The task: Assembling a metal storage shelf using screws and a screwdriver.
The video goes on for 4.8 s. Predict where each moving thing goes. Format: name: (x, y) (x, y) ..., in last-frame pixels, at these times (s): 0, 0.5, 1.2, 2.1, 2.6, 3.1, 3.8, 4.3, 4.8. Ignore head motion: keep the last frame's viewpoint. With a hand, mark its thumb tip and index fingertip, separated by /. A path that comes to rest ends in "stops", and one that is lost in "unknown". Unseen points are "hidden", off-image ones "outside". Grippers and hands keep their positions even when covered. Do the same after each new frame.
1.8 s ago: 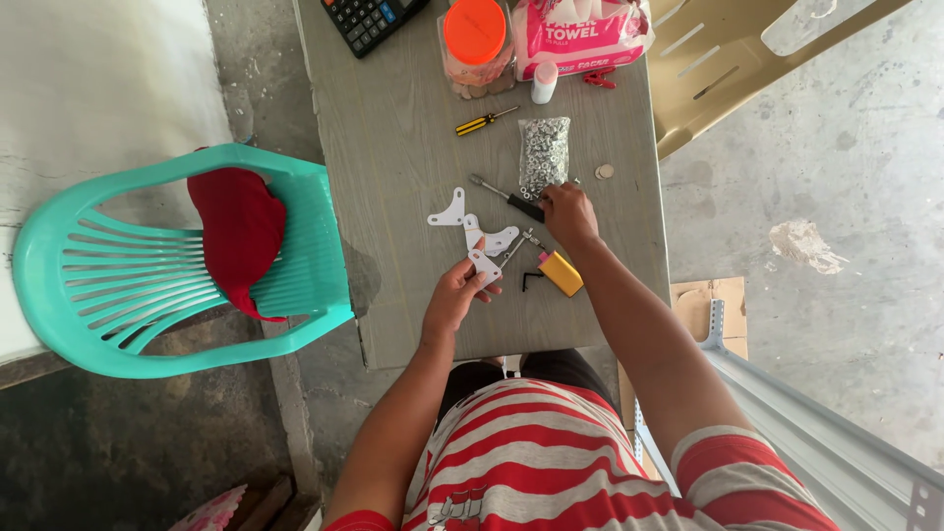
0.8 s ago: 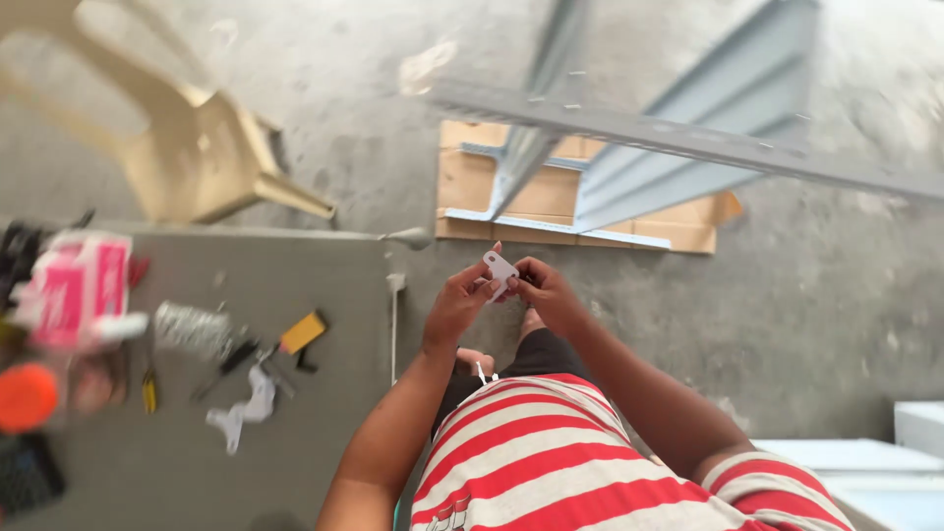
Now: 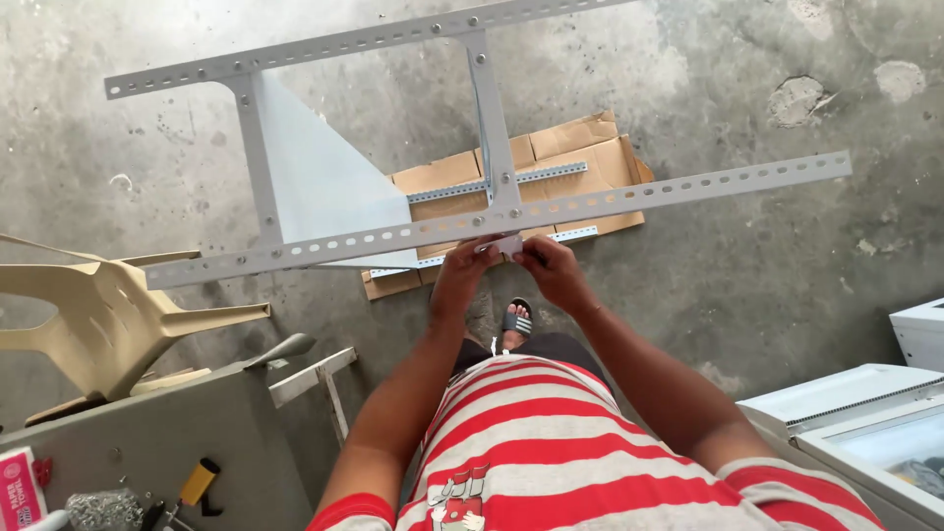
left hand: (495, 250)/(500, 233) (502, 243)/(505, 234) (508, 240)/(498, 207) (505, 237)/(503, 223) (507, 235)/(505, 223) (507, 237)/(506, 222) (508, 238)/(501, 214) (505, 237)/(493, 205) (512, 236)/(492, 201)
right hand: (516, 260)/(520, 259) (520, 244)/(527, 241) (515, 239)/(524, 236) (535, 260)/(529, 262) (524, 247)/(525, 241) (521, 243)/(519, 239) (523, 237)/(528, 235) (520, 233)/(529, 225) (521, 234)/(524, 224)

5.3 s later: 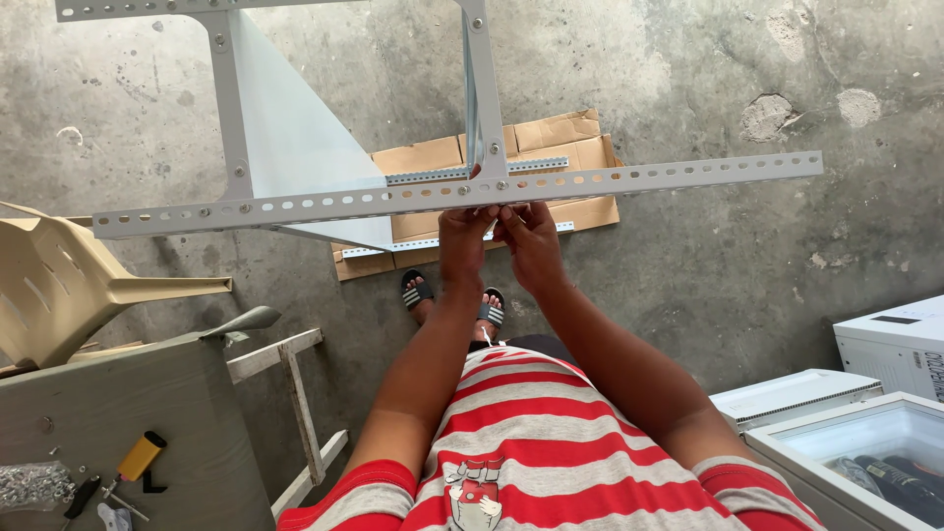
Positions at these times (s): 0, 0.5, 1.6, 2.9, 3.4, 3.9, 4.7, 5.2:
left hand: (498, 206)/(485, 175) (497, 205)/(479, 169) (493, 206)/(484, 173) (306, 320)/(291, 294) (152, 464)/(118, 454) (130, 470)/(99, 451) (110, 478)/(69, 458) (116, 456)/(90, 428)
right hand: (507, 210)/(509, 194) (502, 208)/(504, 193) (500, 208)/(506, 187) (517, 188)/(523, 181) (532, 182)/(536, 178) (534, 181)/(531, 177) (538, 180)/(538, 178) (544, 195)/(547, 186)

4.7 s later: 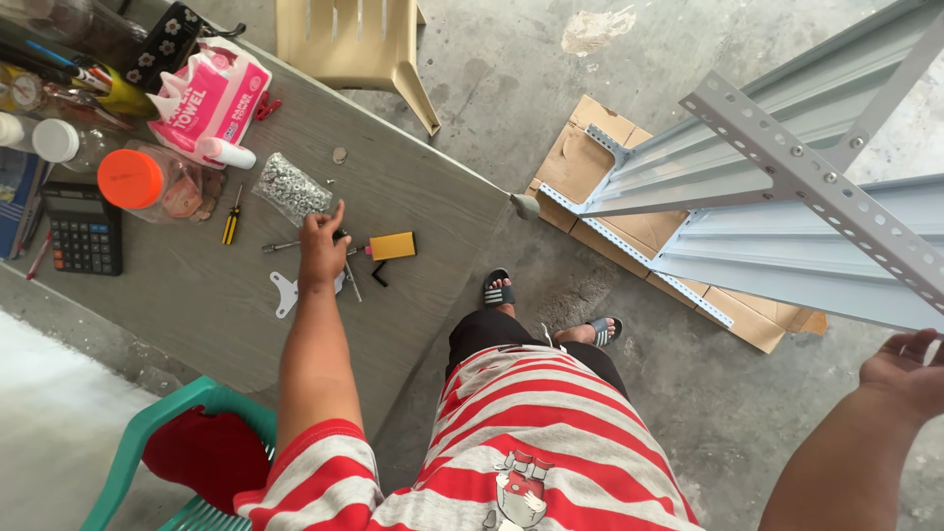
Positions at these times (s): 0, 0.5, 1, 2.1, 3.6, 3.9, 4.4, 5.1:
left hand: (350, 240)/(344, 202) (352, 222)/(355, 185) (575, 228)/(594, 204) outside outside outside (936, 320)/(922, 318) outside

